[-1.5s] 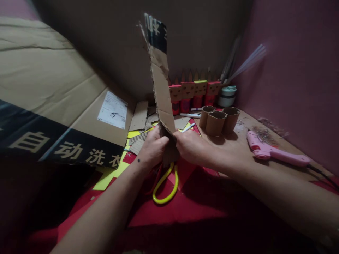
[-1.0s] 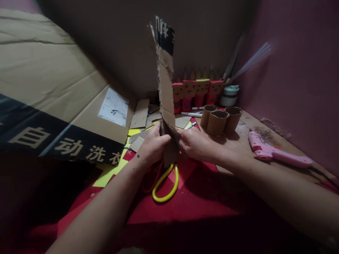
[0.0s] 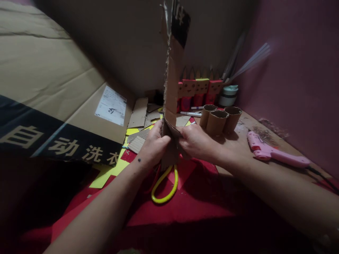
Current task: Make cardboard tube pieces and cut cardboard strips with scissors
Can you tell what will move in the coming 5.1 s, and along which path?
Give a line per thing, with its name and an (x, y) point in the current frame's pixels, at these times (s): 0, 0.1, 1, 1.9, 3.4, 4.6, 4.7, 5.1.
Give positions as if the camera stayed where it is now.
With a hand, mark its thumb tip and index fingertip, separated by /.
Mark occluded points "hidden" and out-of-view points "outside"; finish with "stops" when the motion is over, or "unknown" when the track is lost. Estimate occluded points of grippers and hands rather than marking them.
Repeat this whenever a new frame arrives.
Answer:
cardboard strip with black print and red label: (172, 88) (175, 87) (175, 103) (169, 106) (171, 113) (167, 110) (166, 114) (173, 123)
plain brown cardboard strip: hidden hidden (169, 164) (166, 169) (161, 172) (163, 171) (164, 173) (174, 185)
left hand: (172, 137)/(174, 126) (171, 135)/(172, 124) (168, 138)/(175, 126) (167, 137)/(175, 120) (165, 139)/(170, 130) (169, 136)/(173, 138) (169, 137)/(173, 136) (176, 139)/(179, 133)
right hand: (180, 140)/(178, 146) (178, 141)/(176, 145) (178, 139)/(180, 146) (176, 139)/(175, 145) (178, 140)/(177, 144) (176, 135)/(169, 129) (174, 136)/(167, 129) (178, 132)/(171, 136)

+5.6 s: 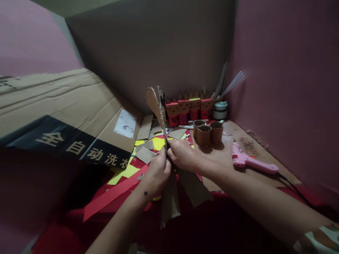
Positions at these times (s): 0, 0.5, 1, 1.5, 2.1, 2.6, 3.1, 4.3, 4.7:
cardboard strip with black print and red label: (171, 147) (166, 142) (161, 146) (167, 149) (175, 168) (177, 174) (175, 179) (185, 189) (193, 186)
plain brown cardboard strip: (169, 190) (167, 186) (168, 187) (167, 183) (161, 186) (158, 188) (156, 202) (155, 196) (143, 197)
left hand: (171, 158)/(174, 152) (169, 161)/(172, 154) (162, 155)/(164, 153) (165, 150)/(168, 144) (164, 159)/(172, 146) (159, 156)/(164, 153) (165, 162)/(169, 150) (163, 155)/(170, 153) (159, 158)/(166, 156)
right hand: (170, 149)/(167, 152) (171, 158)/(167, 151) (166, 157)/(163, 155) (171, 153)/(167, 154) (169, 159)/(168, 160) (170, 162)/(165, 164) (163, 154)/(164, 156) (166, 150)/(167, 153) (170, 147)/(165, 145)

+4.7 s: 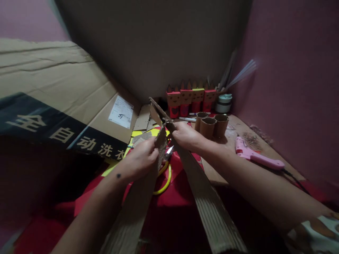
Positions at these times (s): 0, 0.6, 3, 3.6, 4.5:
cardboard strip with black print and red label: (197, 180) (208, 181) (199, 181) (206, 187) (206, 187)
plain brown cardboard strip: (142, 190) (142, 157) hidden (174, 164) (179, 162)
left hand: (161, 150)/(168, 148) (144, 125)/(138, 112) unknown
right hand: (171, 138)/(166, 136) (176, 141)/(165, 142) (176, 135)/(177, 128) (173, 141)/(168, 131) (174, 134)/(168, 144)

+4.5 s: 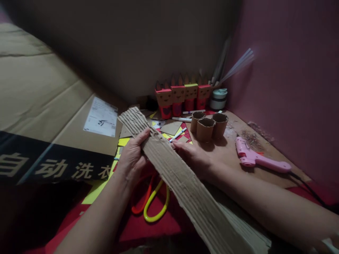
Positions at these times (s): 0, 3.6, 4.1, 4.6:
plain brown cardboard strip: (179, 180) (181, 154) (178, 162) (155, 229)
scissors with yellow and red handles: (154, 192) hidden hidden (121, 154)
right hand: (169, 146)/(163, 158) (196, 122)/(191, 118) (195, 127)/(181, 124) (188, 135)/(185, 129)

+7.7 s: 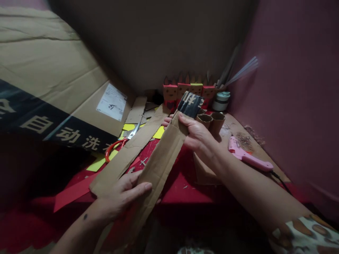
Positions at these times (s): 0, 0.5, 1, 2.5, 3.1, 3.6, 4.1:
cardboard strip with black print and red label: (160, 166) (175, 182) (174, 181) (172, 173) stops
scissors with yellow and red handles: (124, 141) (124, 141) (124, 141) hidden hidden hidden (131, 147)
left hand: (155, 182)/(163, 174) (125, 166)/(114, 158) (132, 155)/(132, 158) unknown
right hand: (175, 116)/(172, 116) (171, 136)/(168, 133) (173, 135)/(171, 135) (173, 133)/(175, 128) (171, 138)/(170, 130) stops

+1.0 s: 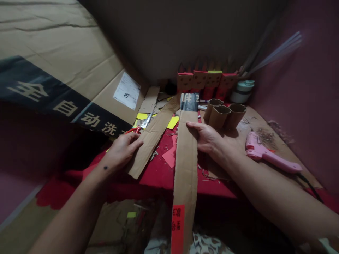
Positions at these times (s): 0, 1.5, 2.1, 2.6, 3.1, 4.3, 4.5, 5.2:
cardboard strip with black print and red label: (186, 169) (181, 160) (180, 160) (179, 160) (180, 162) (179, 160) (182, 146) (209, 94)
scissors with yellow and red handles: (139, 129) hidden hidden hidden (145, 134) (115, 81) (105, 83) (131, 107)
right hand: (186, 126)/(184, 125) (187, 123)/(190, 118) (184, 128)/(184, 120) (183, 129)/(184, 120) (183, 126)/(185, 119) (178, 163)/(162, 153) (187, 157)/(170, 146) (187, 112)/(191, 114)

